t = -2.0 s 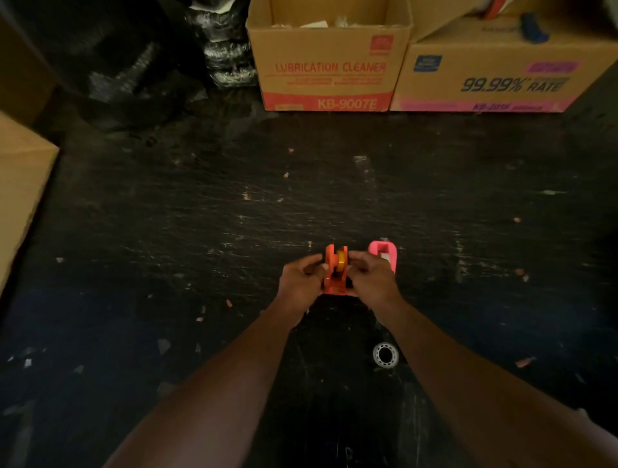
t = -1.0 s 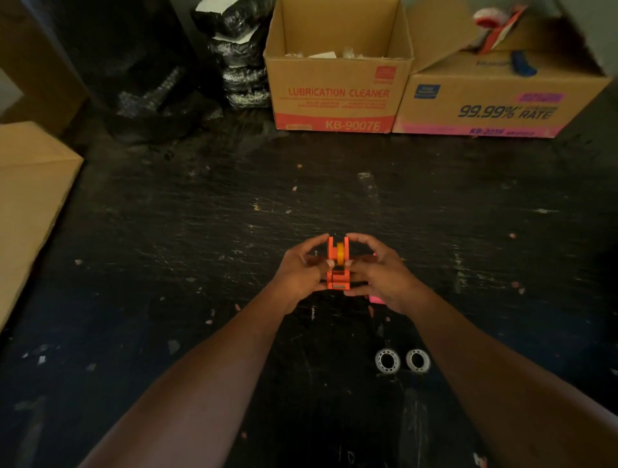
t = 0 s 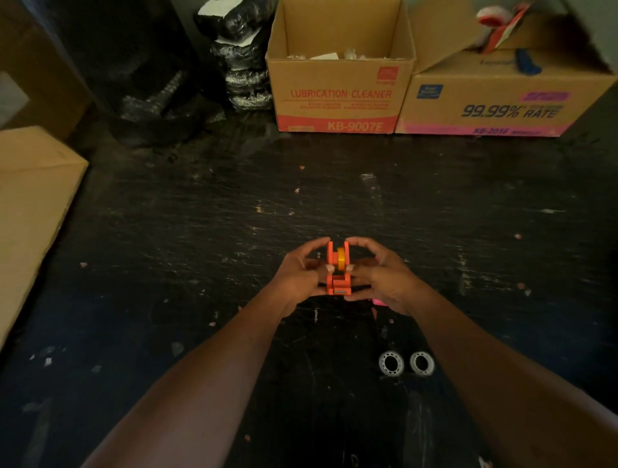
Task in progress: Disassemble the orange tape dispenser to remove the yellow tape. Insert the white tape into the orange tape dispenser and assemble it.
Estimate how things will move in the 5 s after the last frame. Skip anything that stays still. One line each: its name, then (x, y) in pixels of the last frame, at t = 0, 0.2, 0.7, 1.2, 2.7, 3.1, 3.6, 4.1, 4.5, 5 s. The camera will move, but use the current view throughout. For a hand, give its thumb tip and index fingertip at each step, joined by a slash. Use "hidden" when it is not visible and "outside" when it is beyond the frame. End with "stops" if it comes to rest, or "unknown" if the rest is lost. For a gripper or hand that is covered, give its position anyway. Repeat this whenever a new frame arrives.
orange tape dispenser body: (345, 270) (345, 269) (345, 268) (358, 270) (354, 279) (353, 280) (364, 283) (362, 336) (368, 362) (367, 367)
orange dispenser side cover: (330, 266) (329, 266) (328, 265) (313, 266) (315, 297) (300, 307) stops
yellow tape roll: (341, 259) (340, 258) (340, 257) (351, 257) (347, 266) (344, 260) (335, 277) (328, 355) (326, 377) (327, 376)
left hand: (333, 270)/(331, 239) (332, 269)/(330, 239) (329, 269)/(328, 238) (312, 271)/(311, 242) (323, 271)/(315, 249) (354, 271)/(348, 245) (341, 291)/(337, 267) (338, 371)/(335, 340) (335, 392)/(328, 350) (336, 391)/(328, 351)
right hand: (345, 269)/(343, 243) (345, 269)/(343, 243) (346, 269)/(344, 243) (361, 271)/(356, 244) (357, 276)/(350, 250) (354, 278)/(348, 251) (367, 283)/(359, 253) (365, 334)/(356, 302) (372, 361)/(364, 327) (369, 365)/(363, 329)

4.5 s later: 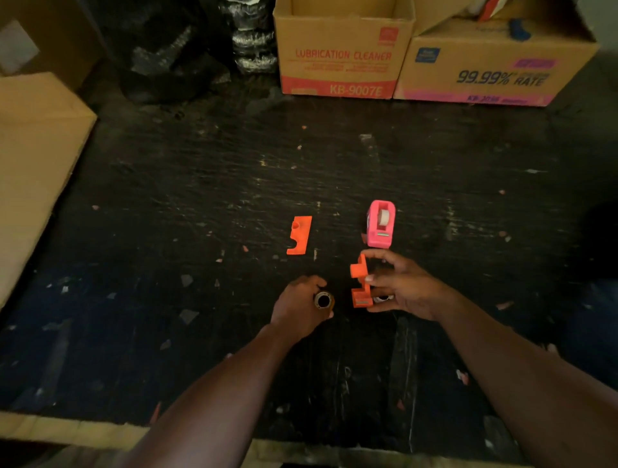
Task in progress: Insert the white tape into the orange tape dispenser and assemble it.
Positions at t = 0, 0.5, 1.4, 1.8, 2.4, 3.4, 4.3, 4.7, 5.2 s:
orange tape dispenser body: (362, 284) (361, 288) (424, 280) (421, 277) (385, 238) (358, 236) (353, 239) stops
white tape roll: (380, 299) (380, 299) (379, 294) (378, 289) (348, 229) (339, 231) (346, 228) stops
left hand: (332, 314)/(326, 282) (332, 314)/(326, 283) (394, 312)/(387, 273) (390, 298)/(392, 274) (357, 236)/(355, 214) (340, 228)/(337, 214) (344, 223)/(342, 212) stops
right hand: (365, 282)/(359, 256) (363, 286)/(359, 257) (429, 279)/(423, 251) (426, 274)/(420, 249) (390, 237)/(384, 209) (361, 233)/(354, 207) (355, 232)/(349, 209) (358, 224)/(349, 211) (354, 225)/(348, 208)

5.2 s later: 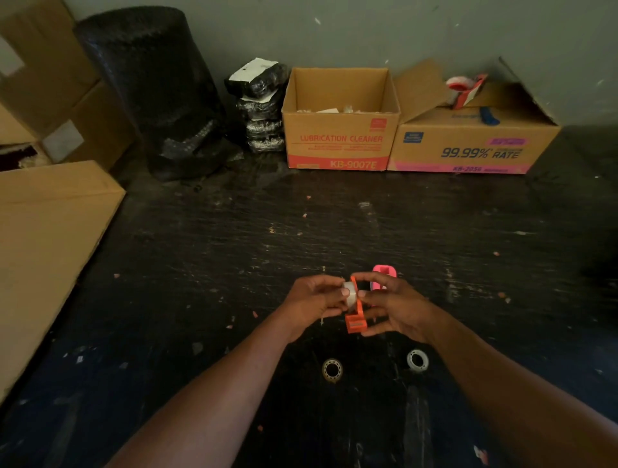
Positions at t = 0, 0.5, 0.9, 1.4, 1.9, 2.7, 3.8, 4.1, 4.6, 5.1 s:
orange tape dispenser body: (357, 308) (360, 306) (357, 298) (349, 295) (347, 299) (342, 294) (346, 293) (349, 292) (346, 288) (345, 288)
orange dispenser side cover: hidden hidden (307, 299) (307, 297) (308, 298) (318, 289) (327, 291) (330, 287) stops
white tape roll: (350, 294) (354, 292) (352, 285) (344, 284) (342, 288) (337, 283) (341, 281) (344, 279) stops
left hand: (348, 294)/(347, 282) (348, 288)/(345, 276) (315, 287)/(311, 274) (306, 291)/(299, 278) (304, 292)/(299, 282) (320, 286)/(312, 273) (329, 282)/(331, 278) (335, 279)/(332, 271) stops
right hand: (358, 295)/(351, 279) (363, 294)/(355, 277) (362, 289)/(354, 271) (353, 285)/(346, 270) (350, 289)/(343, 275) (344, 283)/(338, 269) (347, 283)/(342, 268) (351, 280)/(346, 266) (349, 276)/(344, 262) (347, 276)/(341, 262)

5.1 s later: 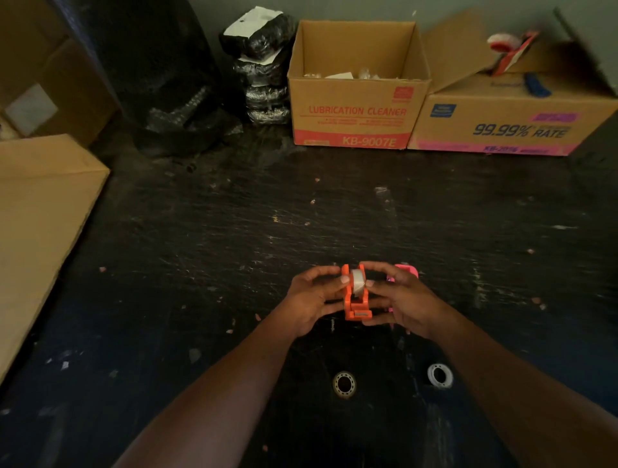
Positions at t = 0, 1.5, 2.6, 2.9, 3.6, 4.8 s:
left hand: (349, 282)/(344, 271) (345, 284)/(343, 273) (350, 279)/(354, 283) stops
right hand: (365, 282)/(358, 265) (360, 281)/(353, 266) (361, 284)/(356, 266) (361, 282)/(357, 265) (370, 281)/(366, 263) (375, 286)/(363, 279)

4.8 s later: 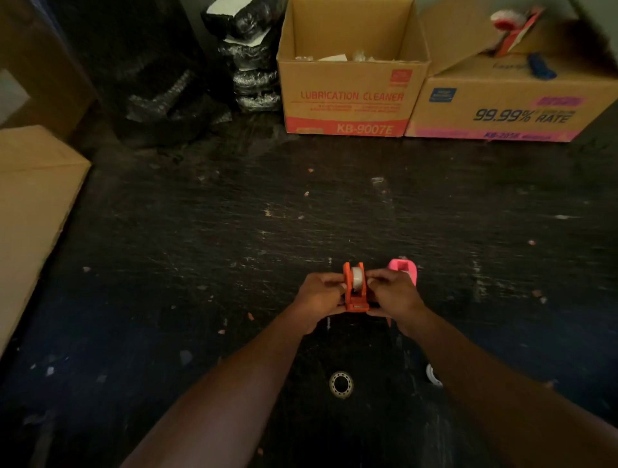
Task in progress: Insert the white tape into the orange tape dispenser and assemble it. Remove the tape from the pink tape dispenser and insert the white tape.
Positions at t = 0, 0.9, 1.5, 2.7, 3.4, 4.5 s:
left hand: (343, 288)/(351, 281) (333, 298)/(348, 265) (332, 290)/(343, 258) (331, 297)/(340, 260) (339, 301)/(339, 260) (338, 302)/(340, 261)
right hand: (372, 282)/(360, 275) (365, 302)/(357, 295) (374, 294)/(362, 287) (362, 285)/(355, 289) (371, 291)/(360, 293) (358, 282)/(353, 290)

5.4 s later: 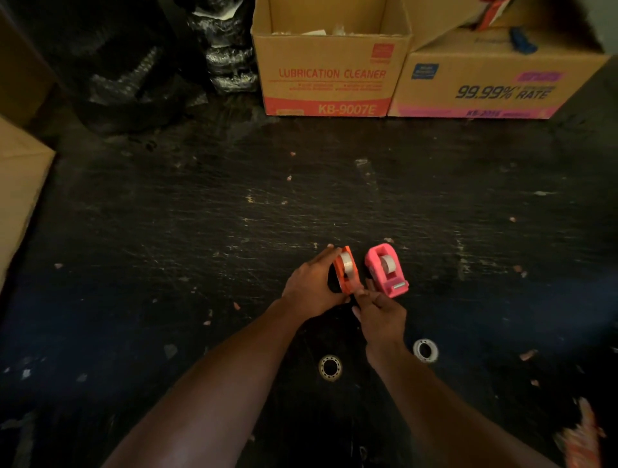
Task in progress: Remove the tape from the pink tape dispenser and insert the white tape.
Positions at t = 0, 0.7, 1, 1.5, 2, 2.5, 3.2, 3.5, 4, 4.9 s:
orange tape dispenser body: (350, 273) (354, 275) (354, 275) (354, 275) (356, 278) (356, 278) (364, 279) (377, 283) stops
left hand: (348, 300)/(337, 244) (346, 302)/(346, 248) (346, 301)/(346, 247) (342, 303)/(345, 246) (340, 304)/(329, 240) (341, 302)/(334, 247) (344, 280)/(339, 245) (352, 264)/(354, 232) (365, 259)/(380, 238) (365, 274)/(385, 262)
right hand: (355, 293)/(350, 291) (354, 299)/(348, 299) (353, 300)/(346, 301) (352, 303)/(349, 302) (386, 306)/(380, 308) (390, 299)/(407, 280) (385, 296)/(398, 298) (398, 276)/(412, 275) (395, 263)/(401, 269) (393, 262)/(401, 268)

